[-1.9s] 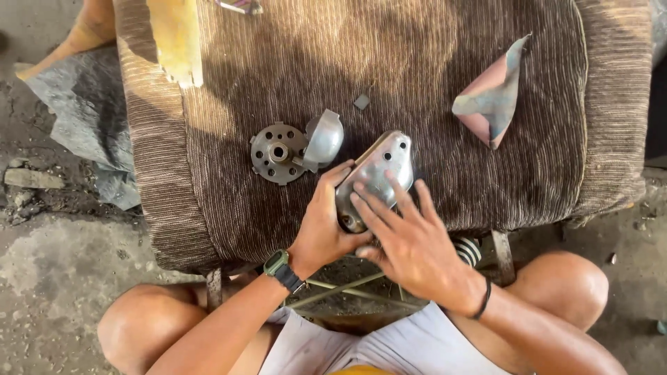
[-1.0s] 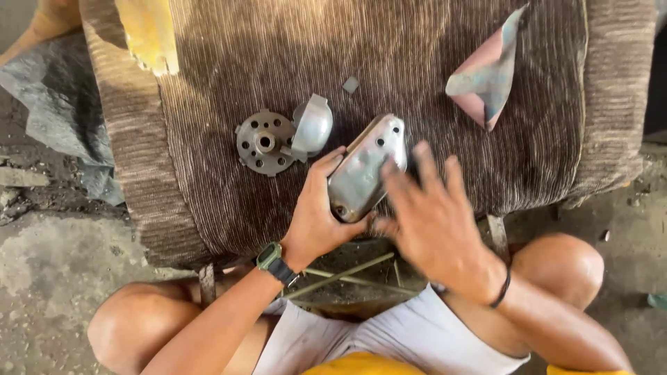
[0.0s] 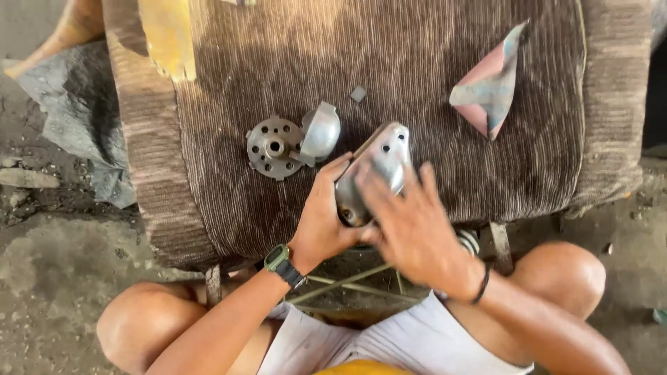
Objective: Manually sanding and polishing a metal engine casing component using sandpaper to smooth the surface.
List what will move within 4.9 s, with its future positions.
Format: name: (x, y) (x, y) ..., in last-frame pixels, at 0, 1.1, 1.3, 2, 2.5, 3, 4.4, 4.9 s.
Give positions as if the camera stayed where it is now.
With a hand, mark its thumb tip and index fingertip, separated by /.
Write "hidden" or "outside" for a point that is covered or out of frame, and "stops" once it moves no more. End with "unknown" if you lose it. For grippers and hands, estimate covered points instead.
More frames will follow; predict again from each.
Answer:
left hand: (385, 234)/(351, 161) (345, 224)/(337, 163) (346, 217)/(341, 165) (385, 240)/(353, 155) (387, 221)/(363, 154) (392, 221)/(364, 156) (394, 223)/(363, 161) (387, 214)/(362, 163)
right hand: (355, 234)/(361, 173) (373, 225)/(375, 170) (372, 225)/(374, 168) (374, 225)/(380, 167) (372, 231)/(381, 169) (369, 228)/(378, 166) (364, 231)/(375, 165) (361, 218)/(374, 153)

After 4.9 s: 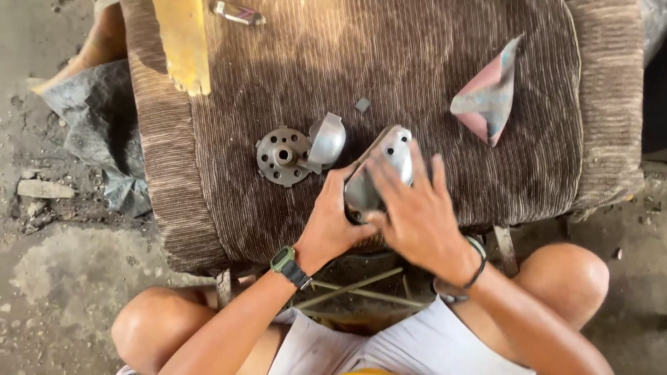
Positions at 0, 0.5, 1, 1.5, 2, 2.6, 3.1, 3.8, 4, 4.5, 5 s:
left hand: (383, 215)/(359, 168) (384, 219)/(360, 171) (384, 222)/(360, 169) (387, 229)/(360, 169) (390, 228)/(359, 159) (382, 227)/(366, 162) (392, 225)/(365, 161) (386, 224)/(363, 162) (391, 223)/(363, 162) (382, 231)/(362, 163) (396, 232)/(363, 161)
right hand: (359, 218)/(370, 158) (360, 216)/(369, 156) (363, 213)/(374, 157) (381, 226)/(383, 173) (385, 227)/(400, 172) (363, 257)/(373, 204) (367, 258)/(376, 200) (369, 237)/(390, 187) (387, 218)/(406, 174) (388, 223)/(406, 180) (378, 227)/(396, 181)

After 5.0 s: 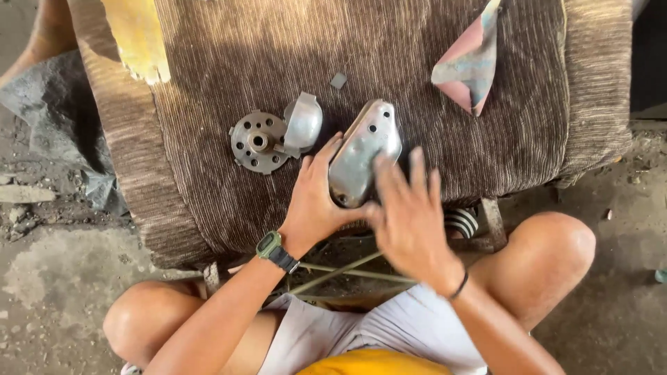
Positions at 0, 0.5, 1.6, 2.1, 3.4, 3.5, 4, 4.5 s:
left hand: (381, 210)/(342, 138) (366, 207)/(342, 139) (371, 208)/(342, 138) (372, 212)/(341, 141) (375, 214)/(343, 142) (368, 210)/(343, 143) (379, 210)/(343, 143) (373, 212)/(342, 143)
right hand: (361, 207)/(378, 156) (346, 223)/(361, 170) (364, 196)/(378, 150) (347, 218)/(362, 162) (364, 216)/(362, 151) (353, 236)/(342, 180) (359, 217)/(347, 153) (361, 204)/(352, 143)

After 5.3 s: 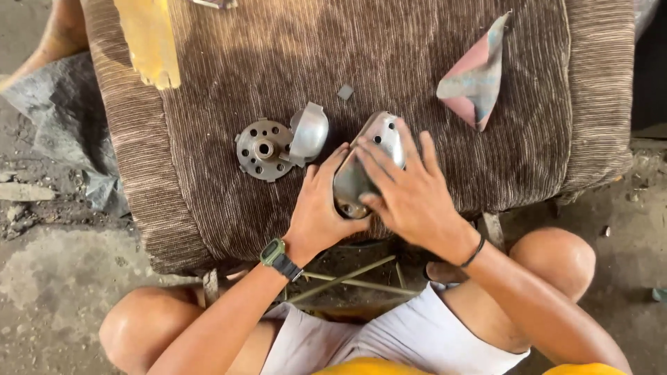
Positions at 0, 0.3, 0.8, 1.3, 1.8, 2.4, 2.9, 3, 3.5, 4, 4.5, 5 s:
small dark gray sandpaper piece: hidden hidden hidden hidden hidden (375, 161) (377, 165) (375, 166) (371, 161) (373, 154) (361, 148) (360, 153)
right hand: (355, 202)/(358, 147) (348, 210)/(352, 149) (356, 195)/(361, 138) (342, 224)/(344, 157) (342, 228)/(343, 167) (368, 166)/(365, 148) (364, 209)/(363, 161) (370, 192)/(363, 165) (368, 164)/(375, 158) (368, 148)/(382, 154) (353, 151)/(358, 140) (353, 151)/(369, 145)

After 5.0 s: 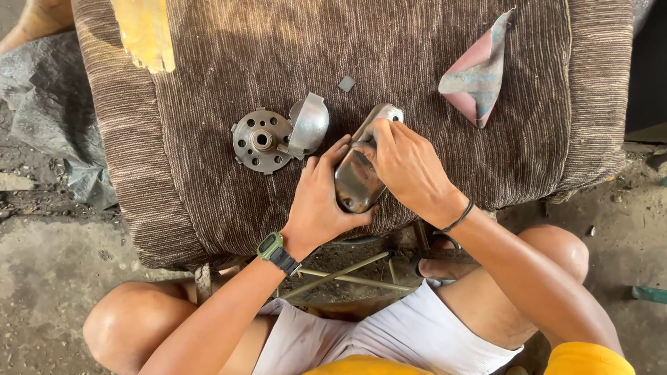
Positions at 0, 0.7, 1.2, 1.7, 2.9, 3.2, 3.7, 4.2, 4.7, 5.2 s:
small dark gray sandpaper piece: (365, 147) (366, 151) (367, 150) (366, 153) (348, 165) (366, 159) hidden hidden hidden hidden
left hand: (380, 209)/(345, 151) (379, 203)/(355, 154) (379, 204)/(364, 155) (380, 209)/(360, 150) (354, 168)/(349, 169) (379, 211)/(337, 147) (373, 214)/(346, 153) (374, 215)/(347, 150) (371, 217)/(346, 150) (377, 215)/(347, 154)
right hand: (357, 145)/(374, 139) (354, 144)/(360, 134) (353, 144)/(369, 140) (356, 141)/(360, 144) (345, 159)/(357, 159) (345, 160)/(365, 156) (339, 176)/(360, 174) (340, 177)/(367, 174) (348, 183)/(365, 179) (361, 164)/(383, 159)

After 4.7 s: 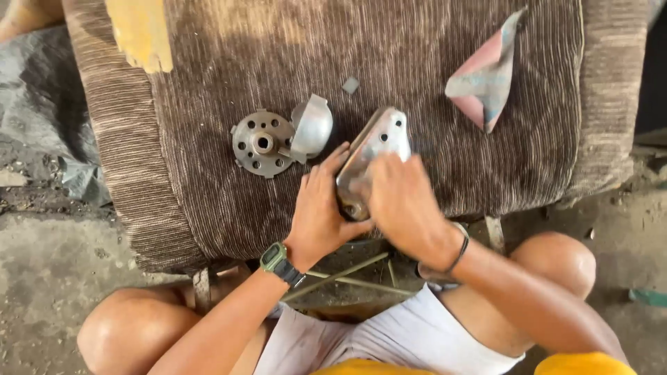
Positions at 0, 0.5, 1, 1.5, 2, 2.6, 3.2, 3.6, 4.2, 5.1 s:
right hand: (350, 187)/(368, 183) (363, 168)/(385, 163) (370, 157)/(388, 165) (374, 150)/(390, 153) (372, 159)/(389, 157) (375, 156)/(389, 165) (350, 187)/(361, 187) (373, 154)/(383, 159) (350, 182)/(366, 186) (362, 173)/(372, 178)

